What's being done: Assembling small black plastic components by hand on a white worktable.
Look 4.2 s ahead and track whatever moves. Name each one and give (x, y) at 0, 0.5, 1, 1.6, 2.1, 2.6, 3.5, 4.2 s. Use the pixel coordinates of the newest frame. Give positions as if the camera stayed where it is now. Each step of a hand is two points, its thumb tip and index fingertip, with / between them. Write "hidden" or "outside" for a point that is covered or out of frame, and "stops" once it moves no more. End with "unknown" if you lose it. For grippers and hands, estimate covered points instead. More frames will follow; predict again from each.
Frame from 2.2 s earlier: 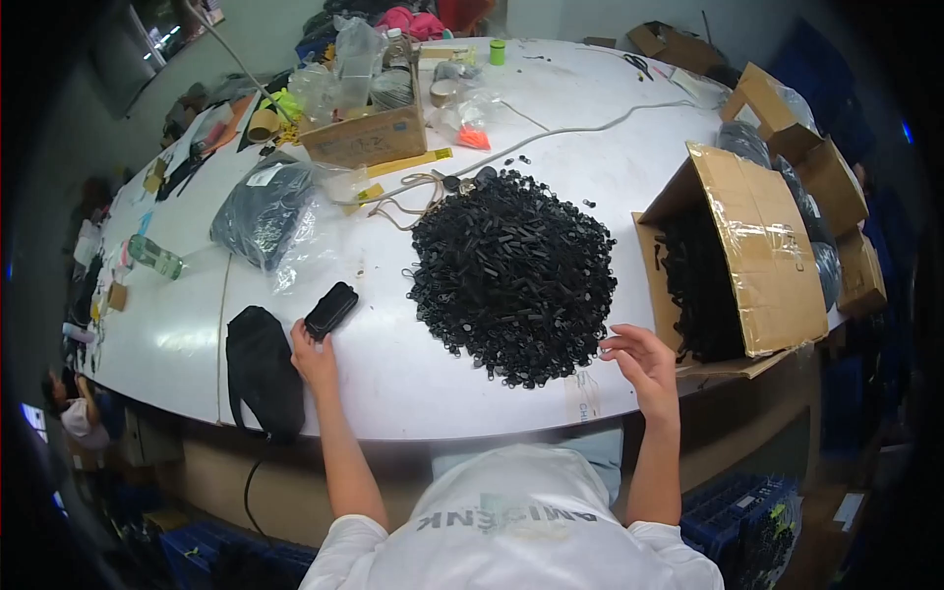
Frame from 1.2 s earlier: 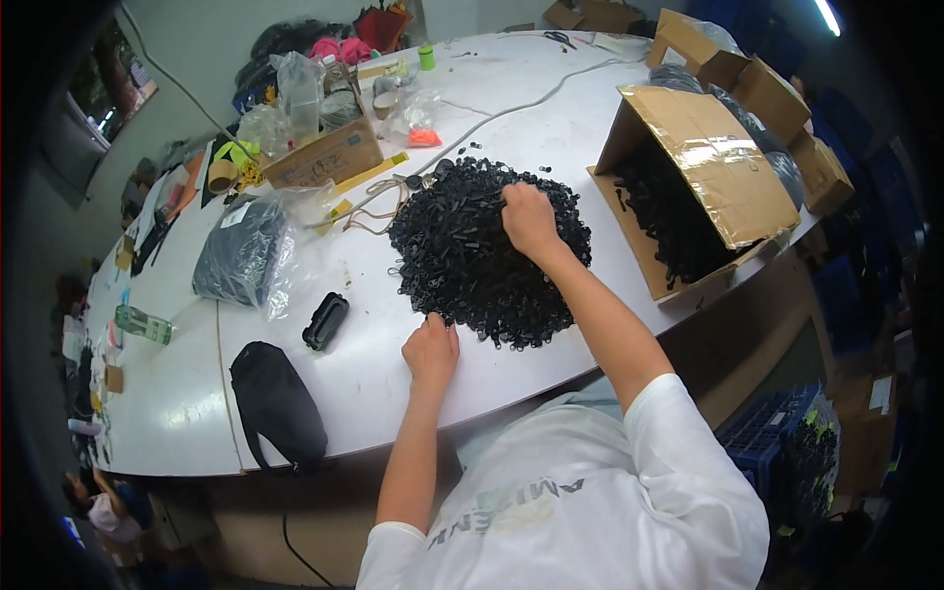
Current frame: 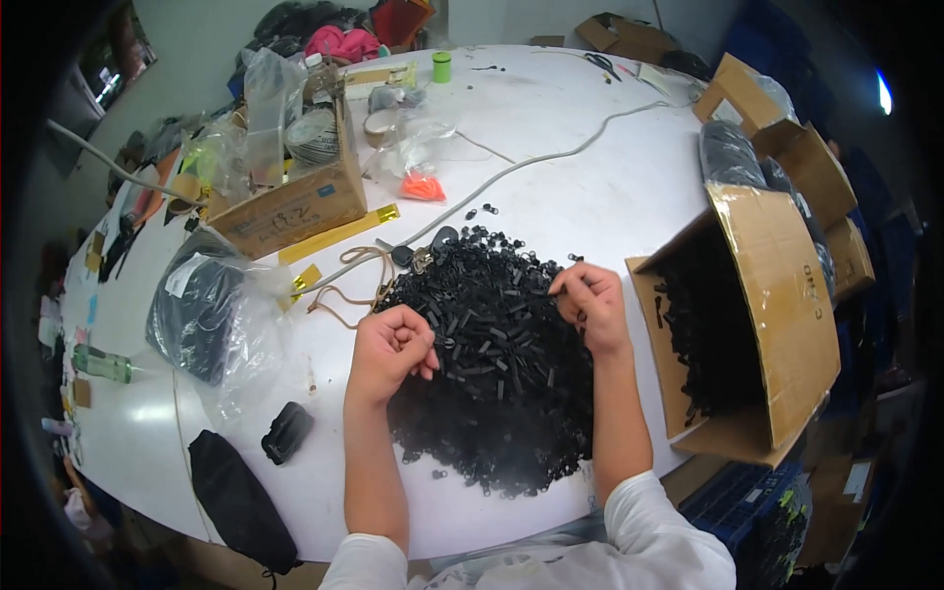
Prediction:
bunch of black pull straps: (575, 299) (567, 319) (570, 327) (575, 341) (612, 342) (510, 372) (513, 395) (513, 377)
black zipper slider: hidden hidden hidden hidden (421, 366) (436, 360) (459, 389) (472, 366)
left hand: (432, 330)/(426, 333) (425, 351)/(416, 351) (442, 352)/(428, 354) (440, 392)/(428, 397) (421, 353)/(417, 355) (425, 357)/(425, 353) (448, 390)/(449, 384) (464, 357)/(465, 390)
right hand: (566, 277)/(553, 290) (548, 318)/(551, 310) (565, 299)/(572, 309) (552, 341)/(547, 327) (582, 322)/(589, 344) (475, 362)/(459, 350) (485, 390)/(472, 389) (470, 375)/(480, 362)

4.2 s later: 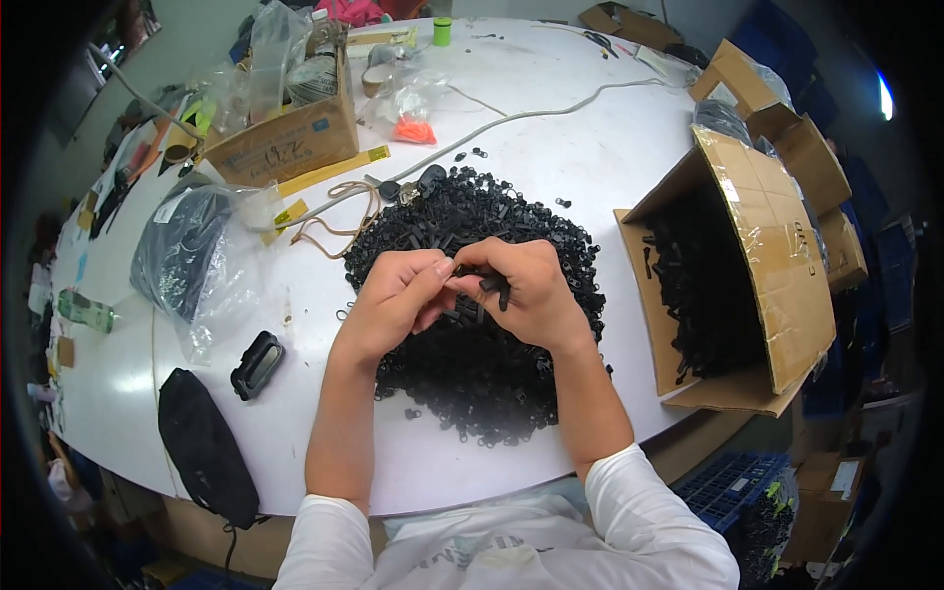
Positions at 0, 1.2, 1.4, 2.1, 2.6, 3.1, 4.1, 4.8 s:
bunch of black pull straps: (496, 286) (475, 276) (476, 275) (461, 286) (427, 308) (457, 306) (605, 273) (543, 253)
black zipper slider: (453, 273) (448, 263) (447, 262) (453, 285) (387, 274) (428, 279) hidden hidden
left hand: (446, 260)/(445, 301) (450, 270)/(454, 251) (437, 272)/(435, 252) (455, 300)/(446, 288) (383, 261)/(368, 271) (419, 261)/(418, 265) (386, 364)/(354, 353) (367, 384)/(354, 385)
right hand: (451, 282)/(462, 267) (467, 278)/(477, 270) (457, 273)/(471, 263) (441, 289)/(465, 279) (397, 303)/(410, 299) (436, 297)/(451, 287) (615, 238)/(600, 227) (533, 253)/(520, 244)

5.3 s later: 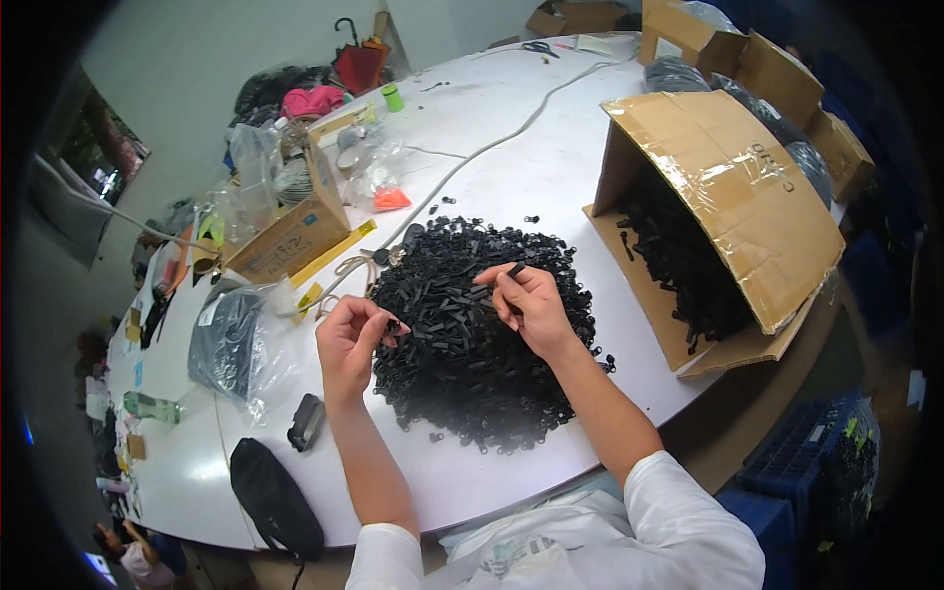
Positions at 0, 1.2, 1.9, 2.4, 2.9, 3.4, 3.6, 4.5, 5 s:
bunch of black pull straps: (512, 288) (503, 310) hidden hidden hidden hidden hidden hidden hidden
black zipper slider: (392, 326) (446, 305) (443, 321) (443, 326) (420, 326) (452, 341) (459, 347) (464, 353) (474, 326)
left hand: (383, 311)/(379, 319) (436, 305)/(433, 297) (435, 320)/(434, 314) (438, 328)/(434, 320) (416, 328)/(411, 322) (446, 342)/(444, 336) (449, 348)/(450, 341) (465, 352)/(455, 343) (465, 309)/(463, 337)
right hand: (502, 270)/(481, 283) (483, 306)/(476, 296) (474, 334)/(476, 327) (480, 312)/(479, 308) (479, 333)/(501, 334) (472, 326)/(474, 323) (474, 330)/(471, 329) (470, 359)/(474, 362) (473, 335)/(486, 326)

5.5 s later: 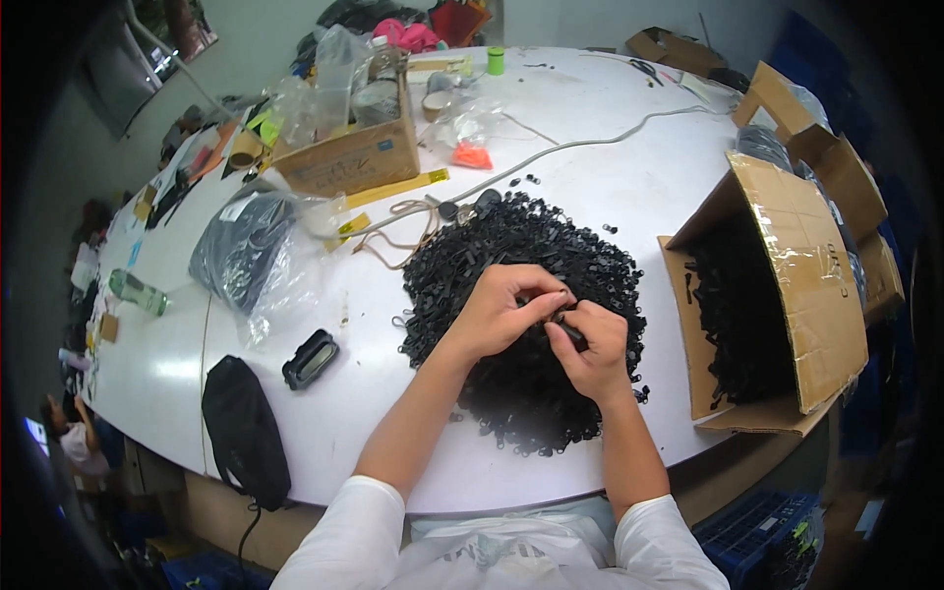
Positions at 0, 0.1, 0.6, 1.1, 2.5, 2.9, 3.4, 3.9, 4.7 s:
black zipper slider: (565, 313) (567, 311) (567, 305) (568, 310) (565, 312) (552, 315) (653, 320) hidden hidden
left hand: (561, 299)/(568, 297) (562, 298)/(567, 298) (549, 306)/(560, 295) (554, 319)/(566, 302) (561, 311)/(566, 301) (543, 306)/(535, 301) (526, 301)/(515, 289) (594, 351)/(580, 345) (464, 424)/(450, 411)
right hand: (550, 324)/(561, 324) (553, 324)/(564, 324) (561, 314)/(570, 311) (563, 318)/(571, 318) (550, 325)/(559, 320) (550, 327)/(557, 321) (693, 331)/(681, 326) (672, 344)/(658, 313) (580, 299)/(576, 306)

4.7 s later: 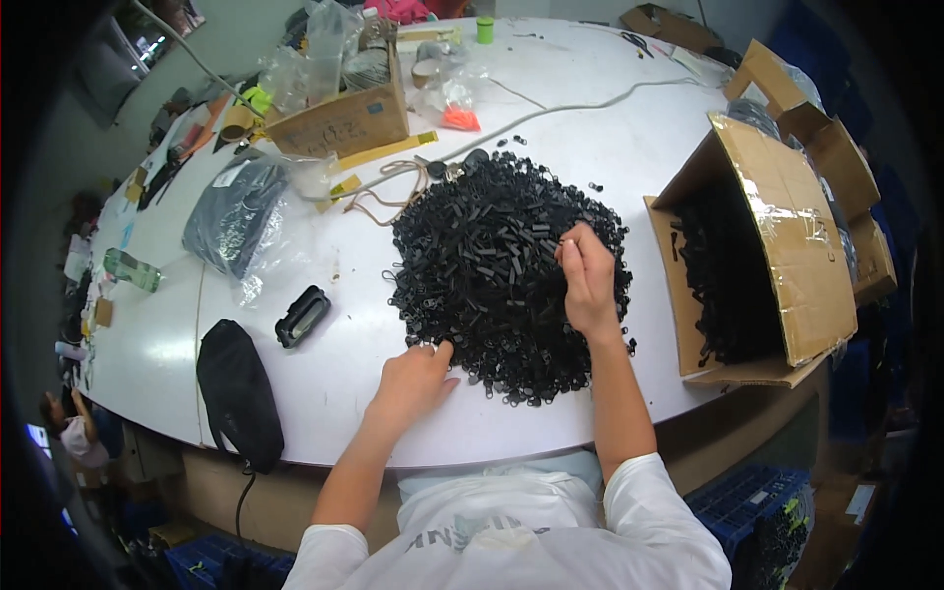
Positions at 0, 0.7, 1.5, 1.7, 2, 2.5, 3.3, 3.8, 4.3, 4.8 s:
black zipper slider: hidden (503, 250) (514, 265) (511, 271) (523, 286) (525, 268) (527, 263) (529, 271) (542, 262) (518, 271)
left hand: (453, 375)/(439, 362) (495, 257)/(495, 253) (511, 255)/(508, 255) (508, 265)/(506, 264) (526, 281)/(522, 276) (529, 255)/(530, 251) (522, 249)/(527, 244) (522, 269)/(528, 260) (533, 277)/(544, 252) (514, 281)/(511, 269)
right hand: (564, 244)/(560, 252) (533, 272)/(541, 272) (522, 281)/(524, 271) (525, 284)/(527, 278) (522, 304)/(524, 301) (534, 273)/(521, 284) (531, 266)/(513, 293) (536, 265)/(521, 292) (544, 260)/(522, 281) (524, 276)/(522, 268)

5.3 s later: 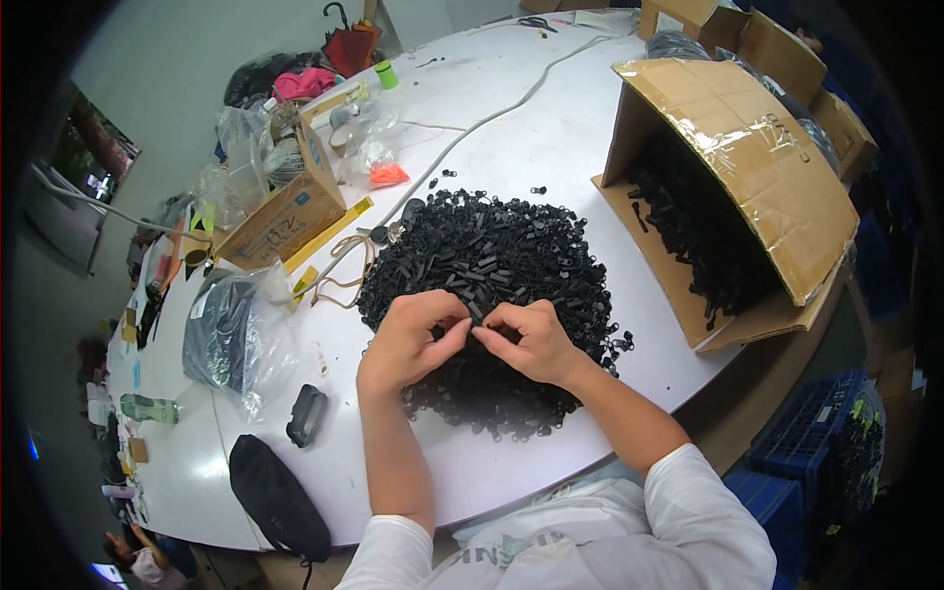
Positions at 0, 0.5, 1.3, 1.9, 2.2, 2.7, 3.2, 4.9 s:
black zipper slider: (474, 323) (496, 307) (517, 303) (503, 308) (511, 309) (522, 309) (509, 302) hidden
left hand: (466, 327)/(463, 319) (488, 300)/(482, 301) (495, 290)/(500, 284) (489, 316)/(495, 302) (498, 317)/(505, 303) (513, 304)/(508, 300) (501, 288)/(489, 283) (312, 294)/(347, 270)
right hand: (481, 332)/(487, 328) (488, 324)/(494, 315) (501, 314)/(508, 304) (505, 313)/(510, 307) (511, 314)/(512, 309) (508, 311)/(520, 314) (510, 316)/(513, 314) (684, 251)/(664, 240)

